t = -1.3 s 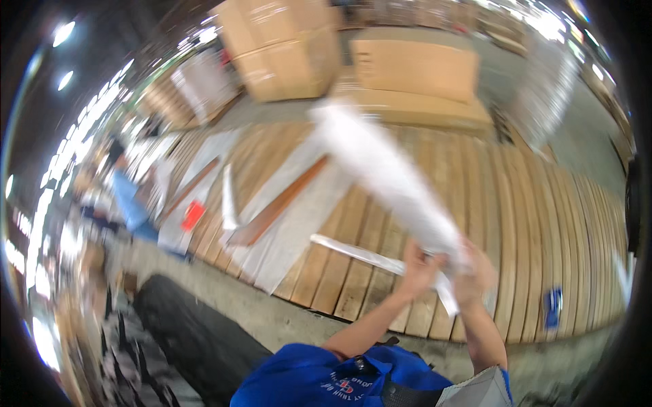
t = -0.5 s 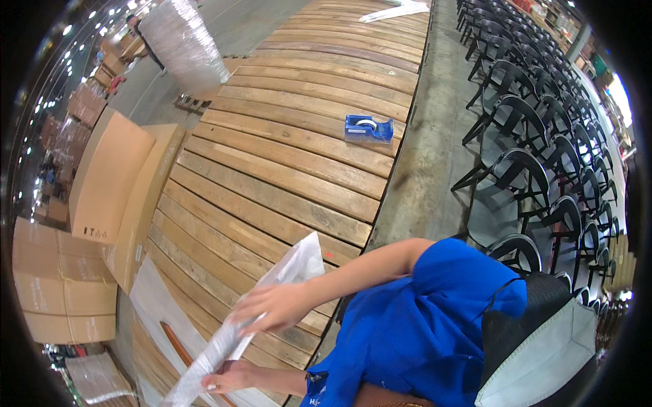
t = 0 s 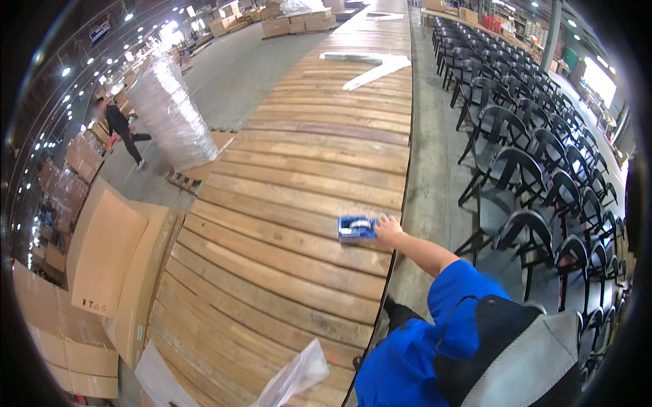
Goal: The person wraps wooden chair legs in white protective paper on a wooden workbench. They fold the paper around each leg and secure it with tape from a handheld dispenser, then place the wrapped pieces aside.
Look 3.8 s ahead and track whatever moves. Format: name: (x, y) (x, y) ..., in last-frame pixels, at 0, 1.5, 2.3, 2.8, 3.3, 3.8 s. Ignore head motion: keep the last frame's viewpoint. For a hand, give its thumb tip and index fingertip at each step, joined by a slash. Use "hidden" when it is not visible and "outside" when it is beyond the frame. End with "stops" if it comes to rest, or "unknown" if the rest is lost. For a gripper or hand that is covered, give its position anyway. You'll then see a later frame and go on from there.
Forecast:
V-shaped chair leg wrapped in white paper: (288, 380) outside outside (239, 351) (286, 340) (305, 348)
left hand: outside/(184, 401) outside outside/(171, 399) (229, 374)/(213, 366) (294, 361)/(292, 357) (305, 371)/(299, 372)
right hand: (378, 237)/(377, 229) (321, 326)/(325, 328) (188, 405)/(201, 396) (257, 369)/(248, 345) (267, 339)/(269, 324) (285, 337)/(295, 321)

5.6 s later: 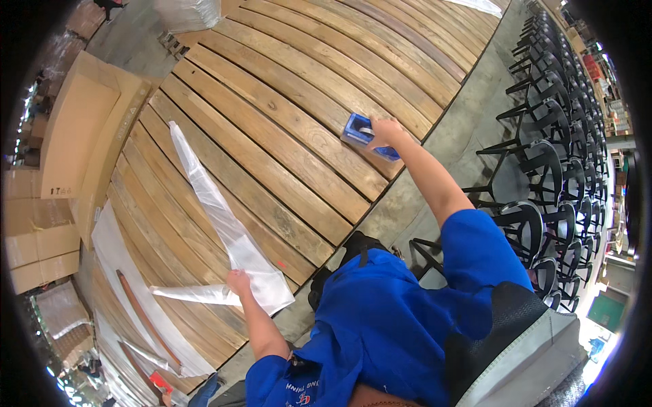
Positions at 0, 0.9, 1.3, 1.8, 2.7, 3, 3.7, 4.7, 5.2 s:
V-shaped chair leg wrapped in white paper: (240, 249) (246, 247) (254, 255) (249, 243) (250, 238) (245, 259) stops
blue tape dispenser: (369, 135) (352, 152) (352, 155) (352, 155) (352, 155) (352, 155) (358, 147) (242, 322) (208, 326)
left hand: (242, 269)/(236, 270) (249, 267)/(239, 266) (255, 272)/(244, 266) (261, 268)/(250, 261) (263, 272)/(259, 266) (258, 289)/(253, 283) unknown
right hand: (368, 143)/(370, 112) (360, 162)/(362, 168) (367, 185)/(372, 190) (263, 259)/(272, 254) (256, 255)/(272, 239) (300, 201)/(308, 181) (347, 150)/(365, 132) (248, 329)/(229, 307) (211, 335)/(201, 316)

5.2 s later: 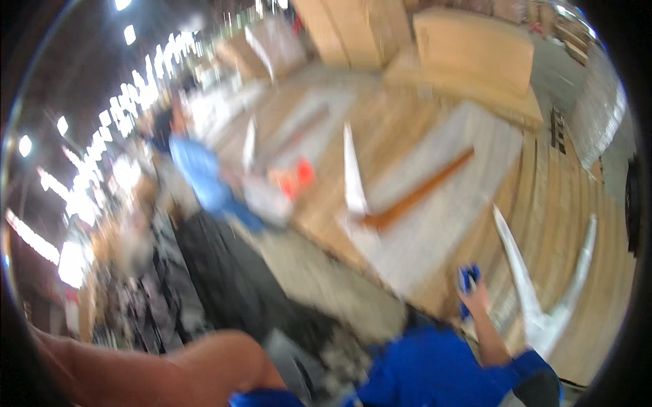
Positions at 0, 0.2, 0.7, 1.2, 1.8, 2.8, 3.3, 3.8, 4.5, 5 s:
V-shaped brown wooden chair leg: (399, 208) (399, 208) (399, 208) (411, 213) (421, 195) (436, 164) stops
white protective paper sheet: (433, 198) (433, 198) (433, 198) (433, 198) (433, 198) (435, 203) (435, 192) (452, 172) (456, 172) (456, 160)
left hand: (241, 341)/(227, 342) (251, 196)/(245, 184) (254, 123)/(251, 117) (358, 198)/(341, 196) (360, 189)/(344, 189) (344, 238)/(340, 232) (350, 208)/(355, 211) (385, 172)/(384, 171) (430, 194)/(435, 190) (425, 195)/(434, 192)
right hand: (459, 294)/(476, 279) (460, 297)/(480, 278) (455, 279)/(477, 272) (397, 208)/(421, 221) (413, 186)/(432, 189) (402, 278)/(418, 291) (417, 240)/(416, 249) (454, 186)/(451, 189) (445, 220)/(444, 224) (424, 198)/(429, 194)

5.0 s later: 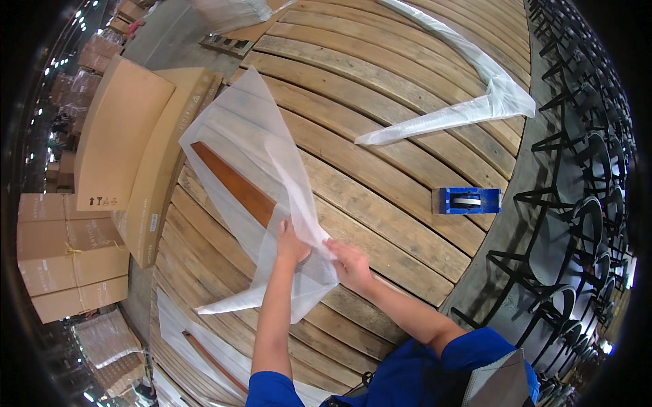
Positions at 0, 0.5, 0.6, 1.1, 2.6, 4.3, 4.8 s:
V-shaped brown wooden chair leg: (263, 210) (263, 210) (263, 210) (263, 210) (215, 226) outside (247, 403)
white protective paper sheet: (270, 188) (262, 223) (264, 224) (263, 215) (223, 137) (191, 353) (204, 319)
left hand: (310, 239)/(306, 222) (301, 287)/(287, 276) (317, 265)/(302, 252) (307, 230)/(279, 224) (251, 256)/(242, 234) (223, 398)/(220, 379) (217, 405)/(219, 402)
right hand: (333, 258)/(328, 250) (329, 292)/(324, 287) (332, 292)/(327, 287) (259, 187)/(267, 187) (194, 250)/(186, 218) outside outside

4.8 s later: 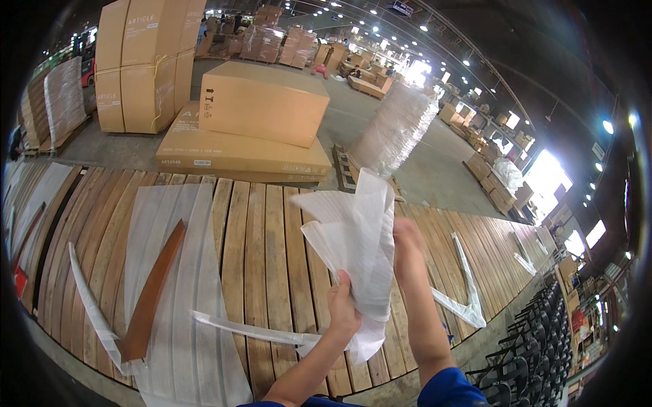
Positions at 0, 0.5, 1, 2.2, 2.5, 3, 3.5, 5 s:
blue tape dispenser: (438, 333) (438, 333) (438, 333) (428, 336) (418, 344) (414, 343) (422, 344) (422, 344)
V-shaped brown wooden chair leg: (371, 290) (376, 299) (373, 296) (348, 353) (363, 348) (366, 346) (364, 338) (366, 308)
white protective paper sheet: (359, 244) (380, 260) (365, 261) (356, 350) (368, 347) (369, 347) (354, 338) (345, 259)
left hand: (341, 273)/(358, 271) (377, 309)/(364, 289) (385, 326)/(355, 273) (303, 382)/(280, 353) (290, 380)/(277, 351) (250, 363)/(242, 324) (326, 350)/(283, 307) (351, 286)/(346, 257)
right hand: (381, 245)/(375, 247) (384, 246)/(374, 247) (378, 303)/(387, 295) (418, 338)/(426, 331) (415, 349)/(417, 354) (412, 354)/(412, 357) (411, 373)/(414, 375) (373, 334)/(384, 309)

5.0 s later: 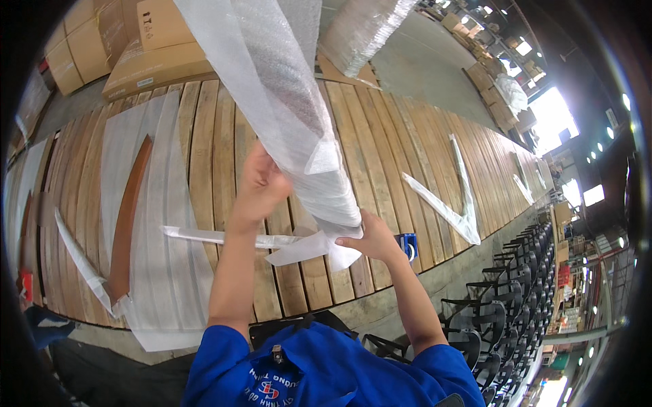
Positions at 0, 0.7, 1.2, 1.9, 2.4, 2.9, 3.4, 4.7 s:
V-shaped brown wooden chair leg: (331, 203) (310, 204) (328, 222) (329, 238) (330, 240) (314, 240) (319, 242) (328, 233)
white protective paper sheet: (301, 142) (274, 167) (325, 202) (329, 216) (330, 217) (316, 217) (319, 220) (328, 212)
left hand: (284, 172)/(282, 134) (297, 237)/(295, 235) (312, 250)/(305, 244) (314, 249)/(306, 250) (312, 256)/(308, 255) (302, 258)/(300, 254) (307, 266)/(305, 256) (323, 272)/(321, 262)
right hand: (338, 238)/(353, 206) (328, 221)/(333, 209) (327, 213)/(332, 214) (317, 270)/(312, 259) (344, 285)/(343, 279) (403, 262)/(402, 266) (404, 282)/(403, 288) (319, 256)/(332, 248)

